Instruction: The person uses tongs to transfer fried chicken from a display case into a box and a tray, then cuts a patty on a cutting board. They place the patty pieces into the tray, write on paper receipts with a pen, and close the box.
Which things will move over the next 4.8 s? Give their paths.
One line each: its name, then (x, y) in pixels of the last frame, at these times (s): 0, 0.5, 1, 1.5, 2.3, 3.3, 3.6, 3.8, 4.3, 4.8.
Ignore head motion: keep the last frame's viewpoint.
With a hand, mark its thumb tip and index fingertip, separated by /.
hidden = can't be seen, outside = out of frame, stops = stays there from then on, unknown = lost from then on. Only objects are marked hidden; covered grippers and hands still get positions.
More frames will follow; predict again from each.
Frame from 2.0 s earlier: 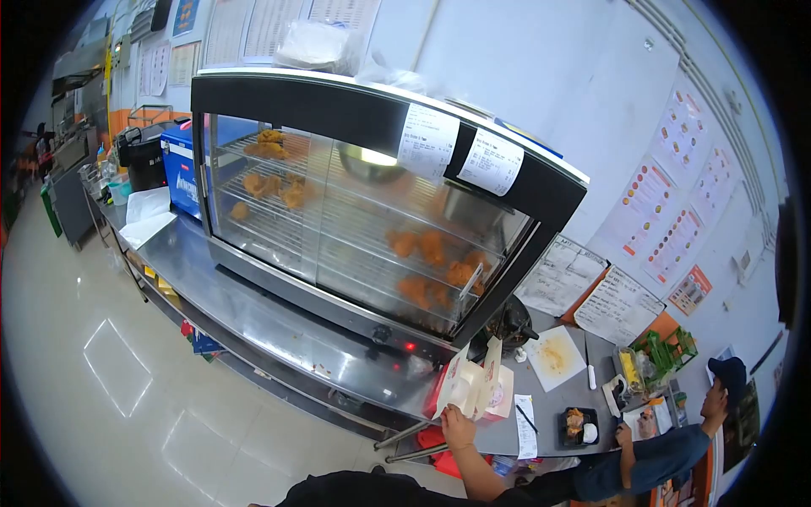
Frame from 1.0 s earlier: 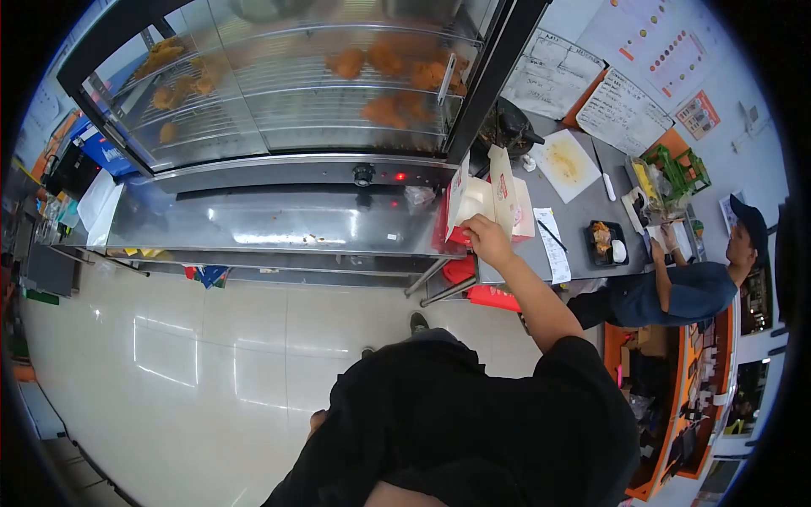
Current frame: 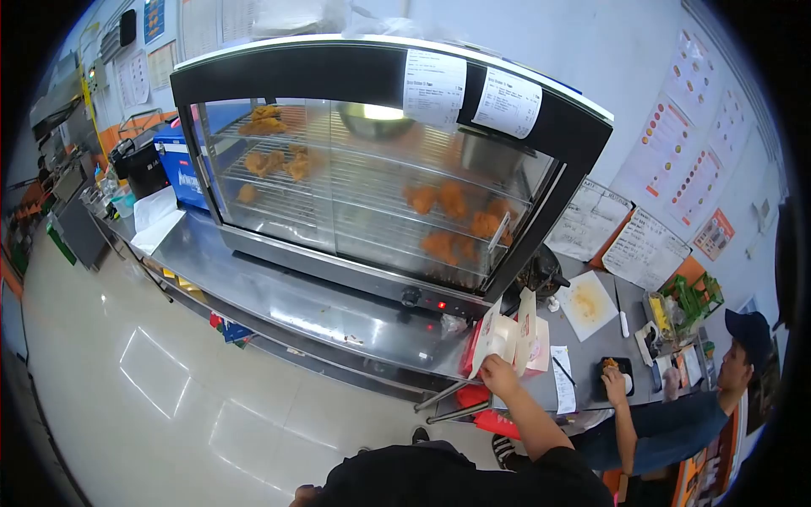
sliding glass door of the display case: (424, 203) (424, 203) (424, 203) (424, 203) (424, 203) (424, 203) (424, 203) (424, 203) (436, 206) (376, 190)
left hand: (324, 482)/(316, 485) (324, 477)/(314, 475) (291, 486)/(291, 475) (327, 448)/(325, 444) (334, 478)/(325, 478) (388, 444)/(378, 443) (384, 417)/(375, 418) (372, 387)/(372, 392) (459, 278)/(459, 238) (421, 245)/(395, 217)
right hand: (484, 370)/(483, 367) (467, 432)/(467, 424) outside (484, 476)/(488, 468) (497, 428)/(506, 427) (513, 429)/(512, 422) (511, 431)/(513, 425) (506, 440)/(511, 432) (547, 406)/(542, 403) (521, 293)/(522, 295)

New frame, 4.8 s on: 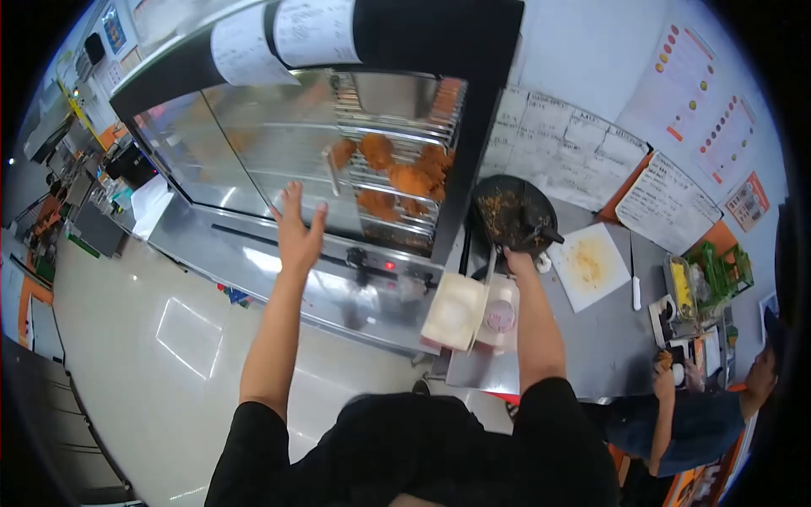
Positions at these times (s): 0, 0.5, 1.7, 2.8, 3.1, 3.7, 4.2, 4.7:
black tongs: (522, 231) (530, 210) (499, 369) (445, 217) (442, 214) (433, 212) (444, 205) (457, 192)
left hand: (325, 209)/(297, 181) (323, 199)/(298, 178) (461, 343)/(480, 309) (334, 235)/(308, 189) (344, 226)/(311, 187) stops
right hand: (504, 247)/(507, 250) (519, 222)/(515, 225) (527, 386)/(524, 347) (468, 263)/(483, 226) (463, 264)/(485, 242) (463, 268)/(477, 208) (478, 246)/(484, 199) (488, 237)/(494, 193)

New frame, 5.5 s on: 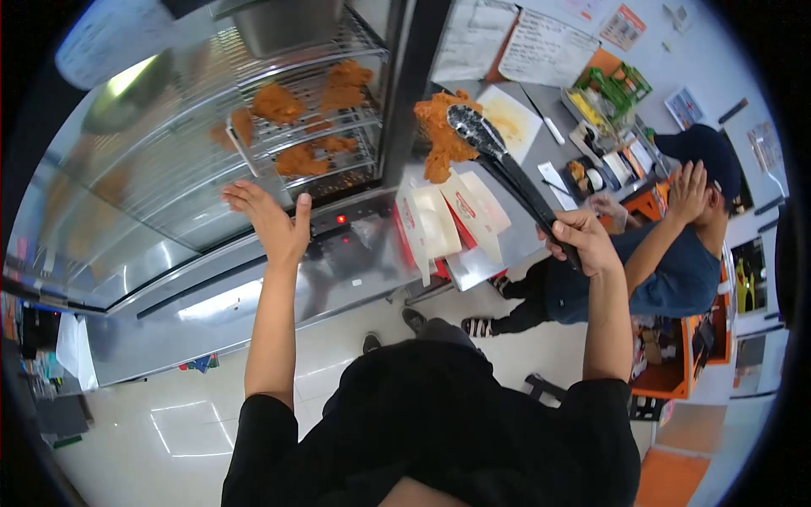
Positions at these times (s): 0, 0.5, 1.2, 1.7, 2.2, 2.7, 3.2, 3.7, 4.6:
sliding glass door of the display case: (184, 171) (242, 118) (242, 118) (242, 118) (219, 138) (211, 140) (238, 130) (248, 125) (248, 125)
black tongs: (513, 180) (535, 209) (526, 190) (516, 194) (560, 158) (556, 205) (550, 216) (527, 192) (432, 108)
fried chicken piece: (442, 132) (477, 176) (464, 187) stops
left hand: (309, 195)/(240, 179) (444, 235)/(422, 183) (500, 254)/(501, 244) (495, 258)/(503, 243) (385, 237)/(358, 207) (351, 197)/(265, 176) (365, 215)/(287, 167) (367, 241)/(325, 194) (472, 321)/(440, 313)
right hand: (554, 224)/(545, 234) (555, 217)/(557, 232) (525, 170)/(541, 200) (537, 188)/(563, 205) (586, 189)/(561, 183) (569, 256)/(550, 233) (559, 267)/(540, 243) (541, 232)/(541, 222) (531, 146)/(532, 134)

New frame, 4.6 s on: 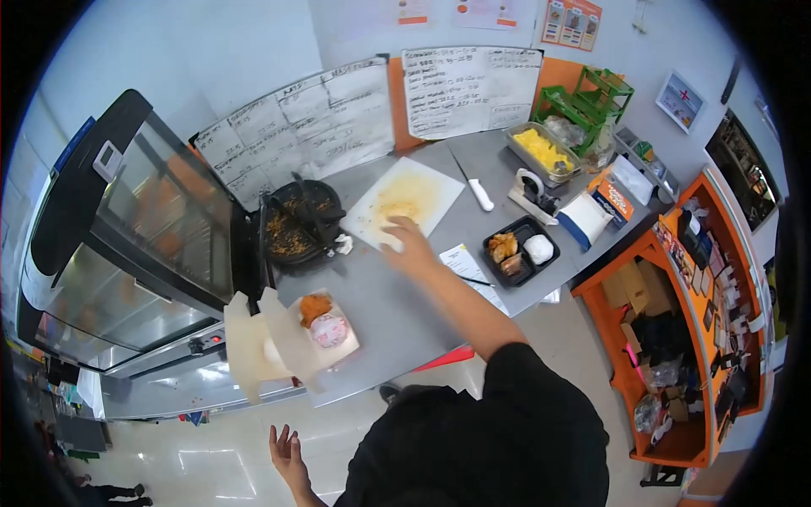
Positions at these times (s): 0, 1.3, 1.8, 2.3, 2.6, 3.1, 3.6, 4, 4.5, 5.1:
green sauce packet: hidden hidden (480, 98) (367, 338) (323, 335) (340, 348) stops
left hand: (294, 440)/(272, 427) (519, 460)/(507, 475) (477, 451)/(468, 464) (415, 501)/(416, 504) (412, 495)/(414, 495) (399, 493)/(402, 493) (399, 457)/(398, 458) (494, 408)/(485, 406) (511, 392)/(502, 391) (523, 389)/(513, 389)
right hand: (386, 246)/(387, 230) (565, 87)/(573, 90) (478, 87)/(470, 85) (355, 337)/(358, 336) (308, 328)/(310, 325) (365, 281)/(367, 279) (606, 138)/(605, 133) (618, 130)/(619, 128) (607, 146)/(604, 145) (597, 156)/(596, 157)

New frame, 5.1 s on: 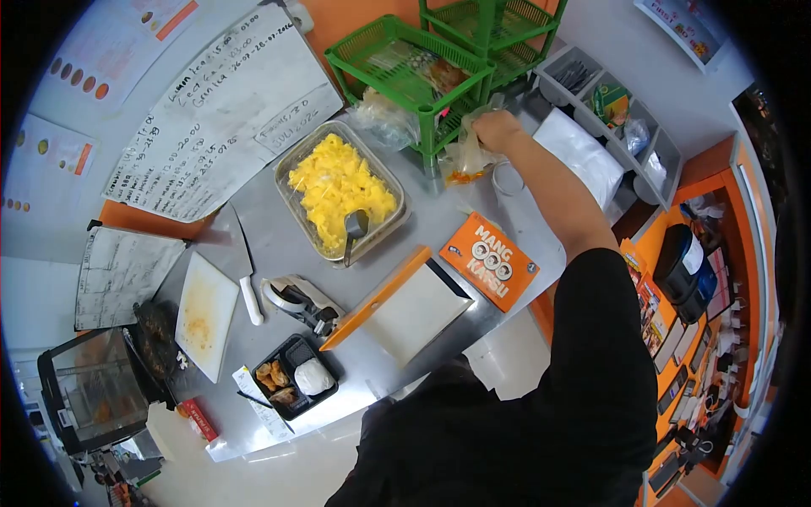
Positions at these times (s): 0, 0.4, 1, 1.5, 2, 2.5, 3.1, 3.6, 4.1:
red-brown sauce packet: hidden hidden (515, 98) (524, 37) (149, 375) (205, 443) stops
clear plastic bag of sauce packets: (469, 152) (469, 153) (480, 142) (461, 172) hidden hidden hidden hidden hidden
left hand: (364, 459)/(361, 453) (365, 460)/(362, 455) (366, 463)/(363, 458) (359, 462)/(360, 460) (258, 476)/(250, 476) (216, 471)/(211, 469) (216, 468)/(209, 467) (135, 485)/(130, 487) (113, 485)/(107, 483)
right hand: (485, 136)/(486, 135) (485, 145)/(487, 143) (516, 94)/(513, 86) (548, 16)/(518, 13) (111, 382)/(118, 361) (195, 446)/(191, 442) (177, 418)/(178, 411) (241, 430)/(236, 424) (252, 460)/(255, 453)

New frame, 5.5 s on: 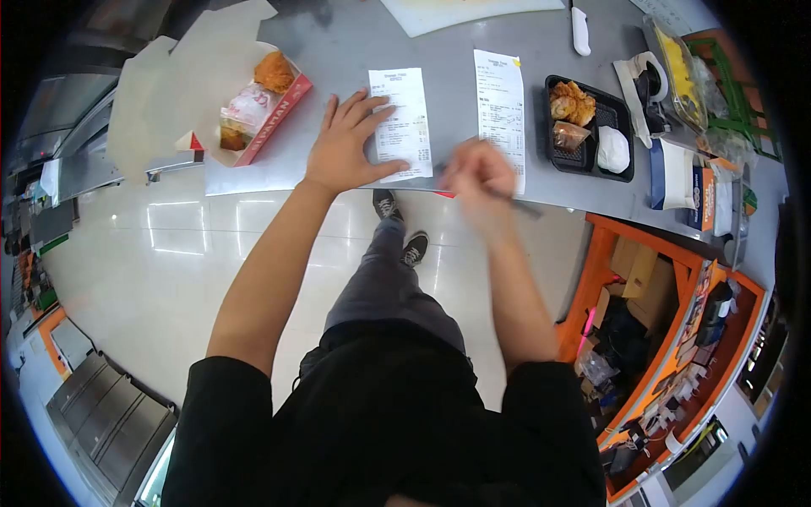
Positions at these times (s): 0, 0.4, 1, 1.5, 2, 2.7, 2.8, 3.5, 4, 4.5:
short paper receipt: (400, 123) (399, 100) stops
black pen: (501, 198) (530, 189) (539, 186) (541, 182) (542, 183) stops
left hand: (404, 166)/(392, 107) (461, 150)/(461, 106) (483, 160)/(491, 120) (482, 159)/(488, 118) unknown
right hand: (451, 173)/(461, 172) (501, 170)/(508, 159) (510, 162)/(523, 163) (509, 158)/(522, 160) (509, 162)/(523, 163) (511, 162)/(523, 164) (511, 163)/(524, 164) (510, 164)/(525, 169) stops

